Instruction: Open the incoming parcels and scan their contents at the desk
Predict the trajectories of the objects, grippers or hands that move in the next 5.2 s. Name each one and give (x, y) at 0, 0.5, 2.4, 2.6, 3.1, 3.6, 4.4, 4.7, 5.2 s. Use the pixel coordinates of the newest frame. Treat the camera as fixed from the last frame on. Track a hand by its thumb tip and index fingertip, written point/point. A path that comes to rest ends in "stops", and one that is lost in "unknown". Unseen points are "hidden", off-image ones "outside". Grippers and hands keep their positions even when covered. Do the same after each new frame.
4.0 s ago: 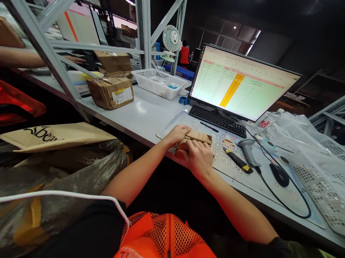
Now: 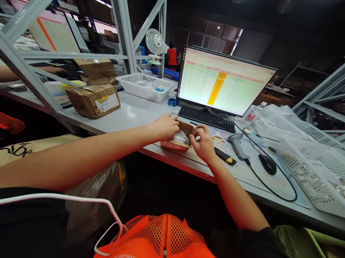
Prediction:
small cardboard box with label: (179, 137) (177, 138) hidden hidden outside (219, 129) (206, 129) stops
small round white jar: hidden hidden hidden hidden hidden (173, 132) (173, 136) (181, 129) (176, 135)
clear bubble wrap pouch: (181, 138) (181, 138) hidden hidden hidden (172, 131) (172, 133) (176, 127) (172, 132)
left hand: (172, 133)/(171, 135) (165, 132)/(164, 135) unknown

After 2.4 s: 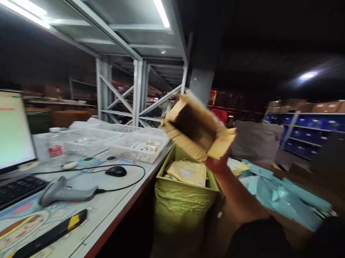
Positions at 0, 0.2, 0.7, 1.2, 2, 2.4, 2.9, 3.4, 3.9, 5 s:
small cardboard box with label: hidden (230, 116) (166, 173) outside outside stops

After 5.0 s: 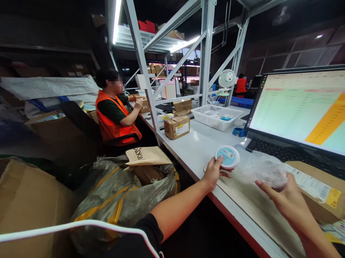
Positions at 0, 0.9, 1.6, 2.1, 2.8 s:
clear bubble wrap pouch: (264, 171) (252, 173) (248, 171) (254, 175) (250, 172)
right hand: (258, 179)/(269, 173) (256, 179)/(256, 183) (256, 178)/(250, 177) (255, 177)/(258, 190) (253, 180)/(252, 183)

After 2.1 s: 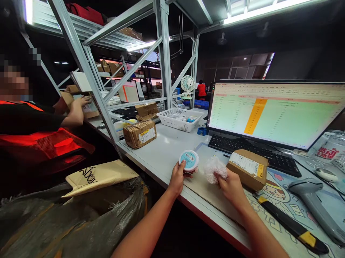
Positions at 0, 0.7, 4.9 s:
left hand: (186, 159)/(188, 162) (187, 159)/(188, 162) (194, 163)/(191, 166)

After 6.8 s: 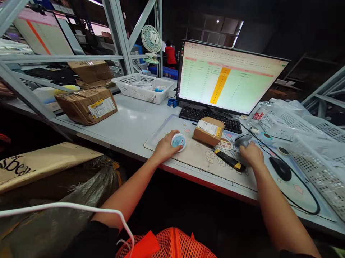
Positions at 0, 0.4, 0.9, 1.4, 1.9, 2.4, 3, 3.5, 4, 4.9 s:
small round white jar: (178, 143) (191, 146) (181, 134) (211, 123) (204, 136) (205, 129) (211, 131) (207, 130) (217, 129) (202, 131)
white jar lid with blue label: (178, 142) (191, 145) (181, 132) (209, 121) (202, 135) (190, 122) (200, 126) (200, 123) (203, 126) (198, 130)
grey barcode scanner: (244, 143) (226, 160) (247, 142) (251, 152) stops
left hand: (181, 146)/(179, 134) (194, 149)/(193, 136) (184, 137)/(180, 124) (207, 127)/(215, 114) (204, 142)/(215, 129) (193, 109)/(196, 112) (206, 133)/(205, 133) (203, 129)/(206, 129) (199, 119)/(198, 121) (196, 117)/(208, 119)
right hand: (243, 147)/(248, 146) (231, 171)/(230, 169) (244, 149)/(247, 148) (214, 125)/(210, 116) (203, 138)/(197, 130) (203, 138)/(207, 120) (211, 135)/(208, 121) (202, 139)/(211, 121) (221, 130)/(212, 121) (197, 142)/(207, 119)

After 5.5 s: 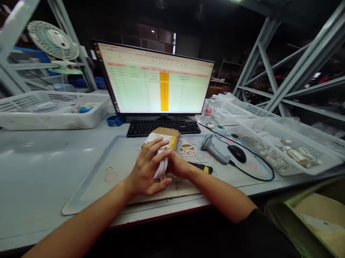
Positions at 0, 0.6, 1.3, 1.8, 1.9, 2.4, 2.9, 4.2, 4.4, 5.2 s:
small round white jar: (161, 165) (126, 142) (127, 148) (125, 148) (125, 148) (125, 149) (125, 143) (277, 257) (160, 173) (105, 166)
white jar lid with blue label: (158, 166) hidden hidden hidden hidden hidden hidden hidden hidden (101, 165)
left hand: (172, 179)/(173, 152) (132, 142)/(128, 135) (136, 149)/(129, 143) (136, 149)/(127, 143) (135, 151)/(126, 143) (130, 155)/(124, 142) (133, 148)/(118, 133) unknown
right hand: (160, 148)/(147, 155) (229, 149)/(230, 143) (231, 153)/(231, 147) stops

